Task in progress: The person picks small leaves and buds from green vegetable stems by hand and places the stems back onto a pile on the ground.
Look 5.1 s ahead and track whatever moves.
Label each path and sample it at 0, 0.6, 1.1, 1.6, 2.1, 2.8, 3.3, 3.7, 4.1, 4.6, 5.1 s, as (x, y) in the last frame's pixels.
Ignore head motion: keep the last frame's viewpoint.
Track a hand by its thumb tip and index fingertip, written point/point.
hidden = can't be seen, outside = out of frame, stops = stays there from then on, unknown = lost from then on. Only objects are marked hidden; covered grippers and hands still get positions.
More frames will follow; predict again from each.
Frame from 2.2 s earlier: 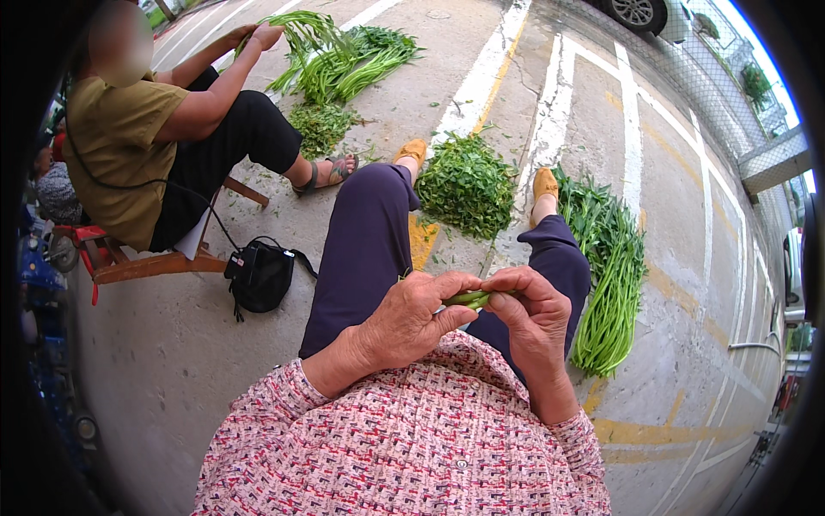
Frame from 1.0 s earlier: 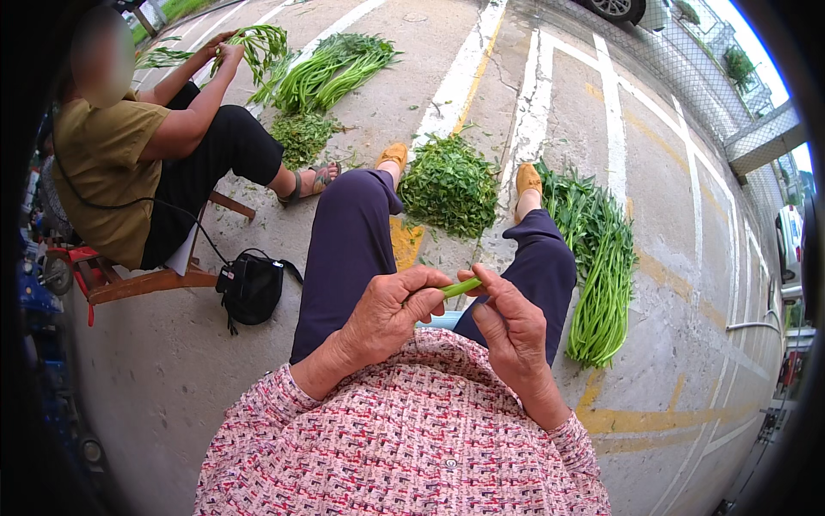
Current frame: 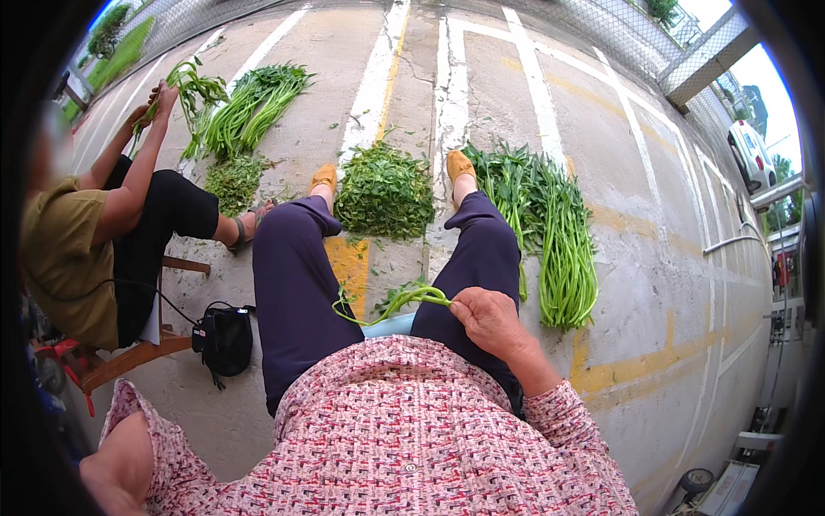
small bunch of trimmed green stems: (402, 298) (402, 299) (401, 296) (400, 296) (405, 292) (414, 266) (548, 179) (633, 148) (612, 198) (567, 273) hidden
left hand: outside (182, 486)/(196, 490) (126, 230)/(131, 190) (136, 207)/(140, 165) (141, 198)/(146, 151) (152, 157)/(161, 111) (148, 170)/(156, 107) (292, 309)/(291, 274) (288, 308)/(294, 278) (285, 303)/(293, 273) (286, 301)/(291, 272)
right hand: (456, 306)/(463, 310) (451, 307)/(458, 312) (455, 305)/(459, 306) (455, 302)/(458, 304) (454, 302)/(459, 307) (458, 287)/(455, 301) (588, 234)/(573, 236) (665, 188)/(656, 186) (624, 252)/(619, 250) (562, 317)/(559, 316) (562, 324)/(562, 320)

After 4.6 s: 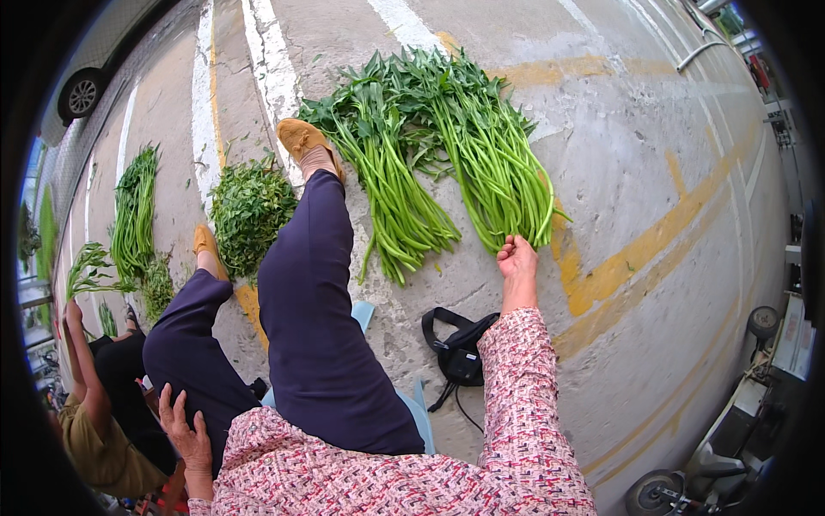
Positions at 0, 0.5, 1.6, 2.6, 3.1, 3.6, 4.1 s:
right hand: (517, 232)/(513, 233) (524, 237)/(520, 234) (512, 254)/(508, 251) (526, 248)/(526, 241) (525, 262)/(522, 258) (451, 283)/(454, 277) (389, 340)/(388, 335)

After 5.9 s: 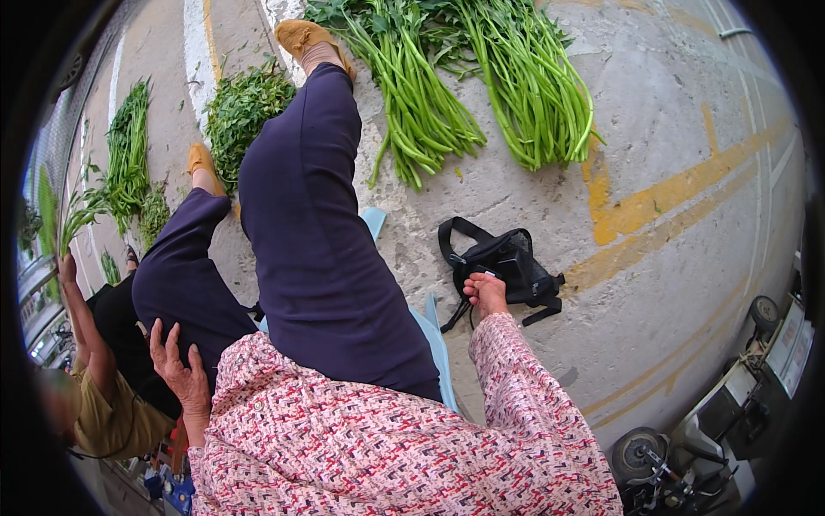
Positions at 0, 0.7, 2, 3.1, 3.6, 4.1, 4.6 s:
few leafy water spinach stalks: hidden hidden hidden (415, 60) (412, 36) (412, 32) (401, 49)
right hand: (475, 281)/(471, 275) (470, 279)/(466, 274) (425, 135)/(430, 115) (437, 114)/(442, 102) (445, 94)/(442, 82) (449, 85)/(444, 77) (421, 84)/(428, 92)

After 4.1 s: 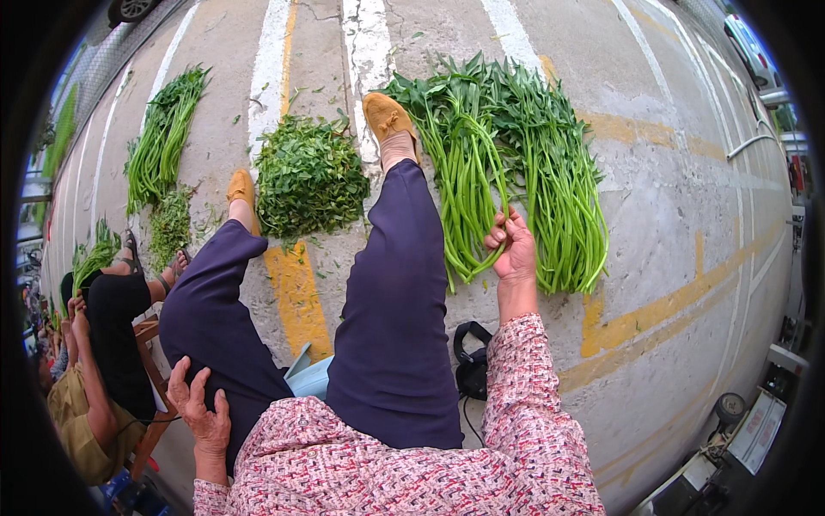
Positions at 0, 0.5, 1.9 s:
few leafy water spinach stalks: (492, 157) (477, 168) (457, 168)
right hand: (509, 217)/(506, 207) (485, 207)/(487, 215) (468, 218)/(472, 217)

